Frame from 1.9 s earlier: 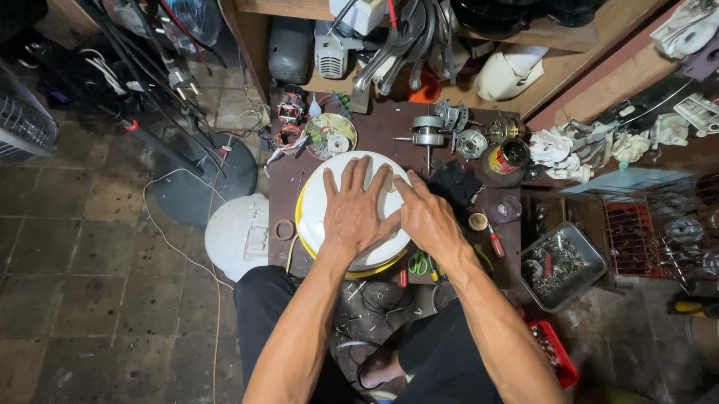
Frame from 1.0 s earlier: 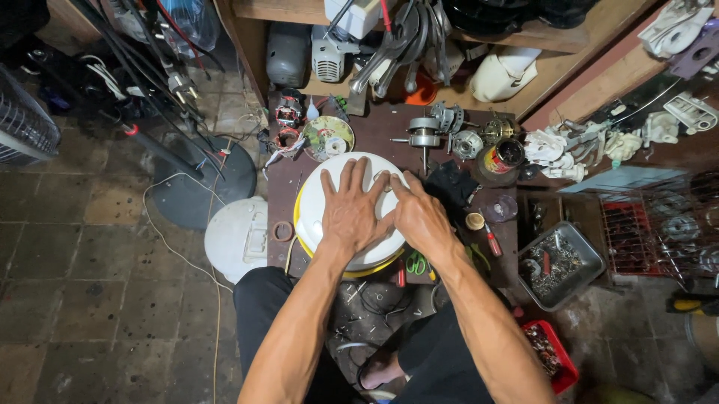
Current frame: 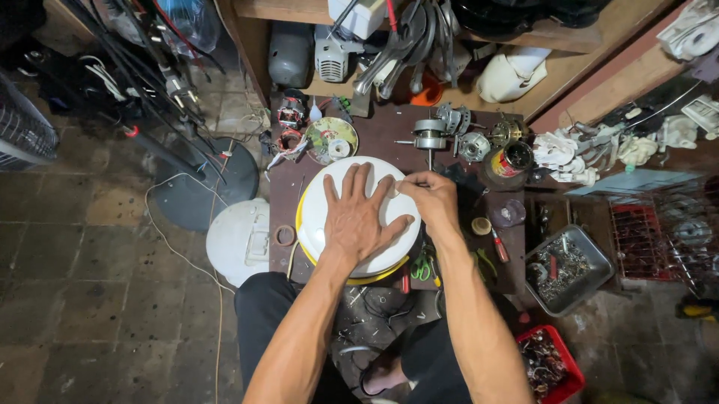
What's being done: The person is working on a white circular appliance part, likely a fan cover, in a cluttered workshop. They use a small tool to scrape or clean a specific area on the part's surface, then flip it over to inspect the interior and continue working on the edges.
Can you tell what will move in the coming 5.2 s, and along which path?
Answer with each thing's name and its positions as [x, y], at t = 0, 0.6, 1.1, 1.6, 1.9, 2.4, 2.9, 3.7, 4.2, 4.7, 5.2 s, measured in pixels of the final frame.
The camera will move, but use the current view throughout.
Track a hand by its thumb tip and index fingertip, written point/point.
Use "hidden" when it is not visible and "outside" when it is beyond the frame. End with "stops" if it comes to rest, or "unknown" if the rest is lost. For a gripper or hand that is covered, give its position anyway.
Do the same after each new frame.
white round cooker lid cover: [359, 215] [360, 211] [365, 203] [366, 202] [366, 203] [367, 205] [366, 208] stops
left hand: [409, 216]/[391, 182] [409, 205]/[383, 171] [392, 187]/[377, 167] [393, 188]/[376, 169] [393, 189]/[377, 171] [393, 190]/[376, 172] [393, 194]/[378, 174] [394, 198]/[396, 175] stops

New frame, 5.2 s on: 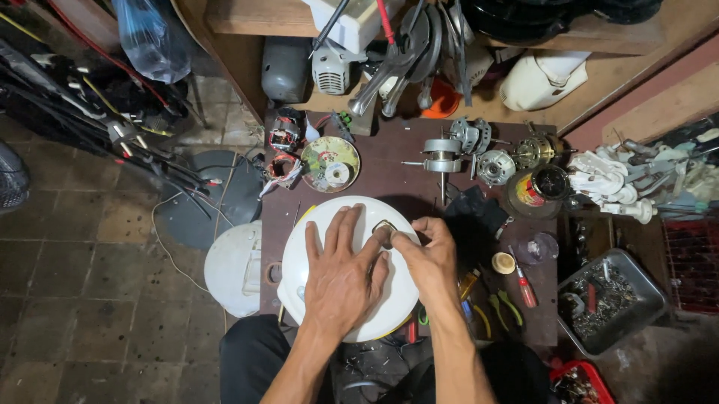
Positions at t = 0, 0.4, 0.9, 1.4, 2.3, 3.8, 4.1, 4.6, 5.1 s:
white round cooker lid cover: [353, 268] [350, 267] [349, 266] [348, 267] [348, 269] [345, 273] [345, 272] [344, 277] [342, 297]
left hand: [384, 256]/[385, 228] [382, 256]/[384, 230] [380, 255]/[378, 233] [380, 255]/[386, 227] [379, 256]/[381, 233] [303, 299]/[287, 268] [302, 302]/[286, 266] [298, 305]/[270, 264] [224, 321]/[245, 276]
right hand: [397, 235]/[413, 228] [395, 235]/[413, 229] [393, 237]/[412, 228] [388, 237]/[408, 228] [381, 240]/[406, 228] [386, 238]/[402, 220] [386, 236]/[403, 218] [382, 248]/[403, 219] [392, 266]/[412, 224]

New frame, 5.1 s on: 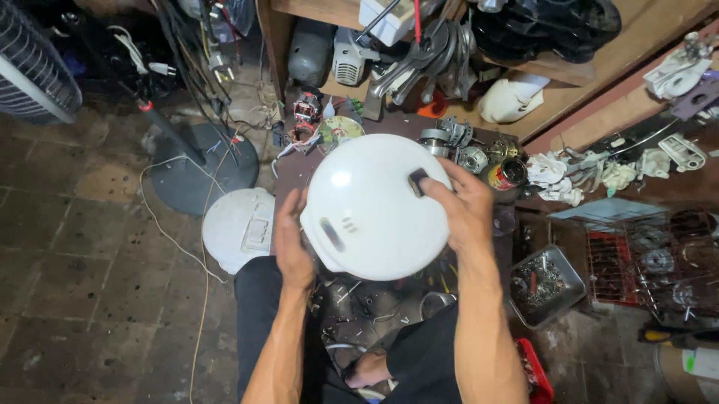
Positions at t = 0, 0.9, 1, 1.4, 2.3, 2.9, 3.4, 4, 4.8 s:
white round cooker lid cover: [377, 206] [443, 328] [447, 324] [436, 326] [426, 323] [422, 323] [423, 322] [421, 322] [414, 325]
small cream latch button: hidden [408, 177] [407, 179] [394, 168] [403, 177] stops
left hand: [284, 217]/[296, 191] [415, 177]/[403, 171] [413, 179]/[406, 173] [390, 163]/[393, 163] [400, 176]/[401, 167] [406, 171]/[401, 168] [403, 175]/[399, 171] [402, 175]/[397, 169] [399, 169]/[396, 168]
right hand: [420, 182]/[434, 158] [483, 322]/[469, 308] [478, 318]/[469, 305] [466, 318]/[453, 303] [461, 314]/[444, 297] [461, 314]/[443, 298] [460, 312]/[443, 294] stops

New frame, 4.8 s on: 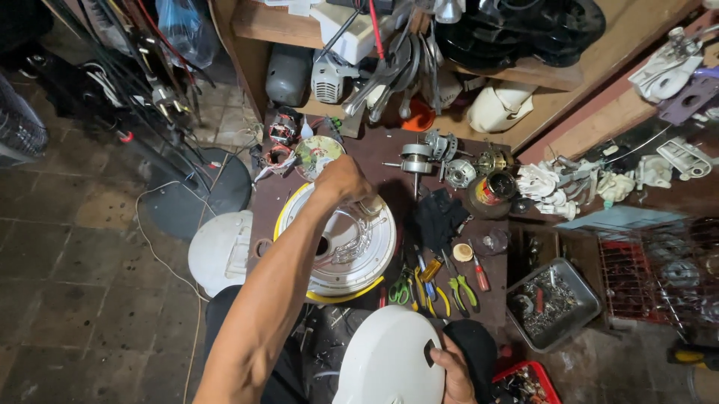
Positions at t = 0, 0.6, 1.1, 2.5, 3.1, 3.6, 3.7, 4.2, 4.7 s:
small cream latch button: [370, 204] [370, 206] [369, 207] [355, 208] [369, 205] stops
left hand: [364, 194]/[360, 193] [371, 202]/[371, 196] [372, 203]/[363, 198] [357, 205]/[362, 196] [373, 202]/[369, 199] stops

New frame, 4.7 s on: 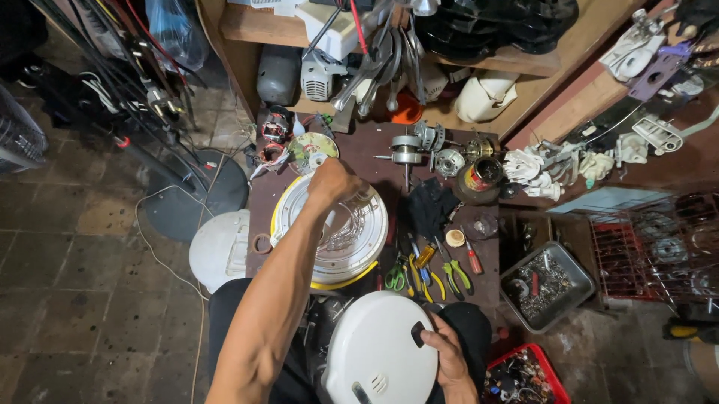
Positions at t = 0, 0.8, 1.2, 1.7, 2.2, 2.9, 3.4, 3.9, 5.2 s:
white round cooker lid cover: [382, 351] [382, 352] [388, 347] [330, 230] [329, 219] [331, 215] [332, 217] [327, 218] [326, 221]
left hand: [367, 190]/[360, 190] [358, 173]/[333, 191] [296, 251]/[304, 257] [264, 245]/[261, 220] [269, 229]/[268, 215] [274, 221]/[274, 209] [273, 223]/[273, 212] [279, 232]/[273, 221] [275, 240]/[270, 230]
right hand: [424, 330]/[418, 309] [424, 330]/[418, 310] [430, 328]/[422, 308] [382, 193]/[383, 186] [375, 184]/[373, 181] [367, 182]/[365, 180] [369, 183]/[365, 188] [363, 187]/[359, 192] [350, 186]/[358, 198]

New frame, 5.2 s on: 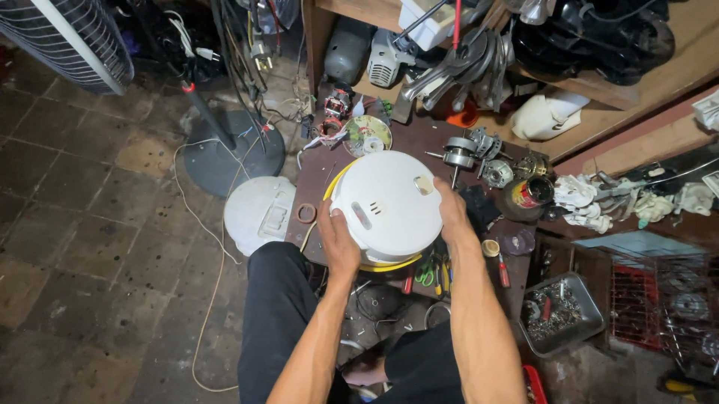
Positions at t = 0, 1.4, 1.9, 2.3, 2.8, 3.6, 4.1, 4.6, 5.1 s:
small cream latch button: [424, 185] [424, 185] [424, 200] [426, 220] stops
left hand: [337, 212]/[329, 202] [345, 227]/[327, 221] [334, 214]/[321, 205] [338, 181]/[337, 175] [345, 171]/[349, 171] [348, 168]/[351, 174] [385, 185]/[360, 168] [386, 186]/[358, 165] [383, 187]/[350, 160]
right hand: [424, 176]/[421, 189] [427, 175]/[420, 187] [434, 197]/[426, 202] [439, 225]/[434, 220] [439, 230]/[442, 230] [438, 238]/[441, 226] [437, 237]/[446, 223] stops

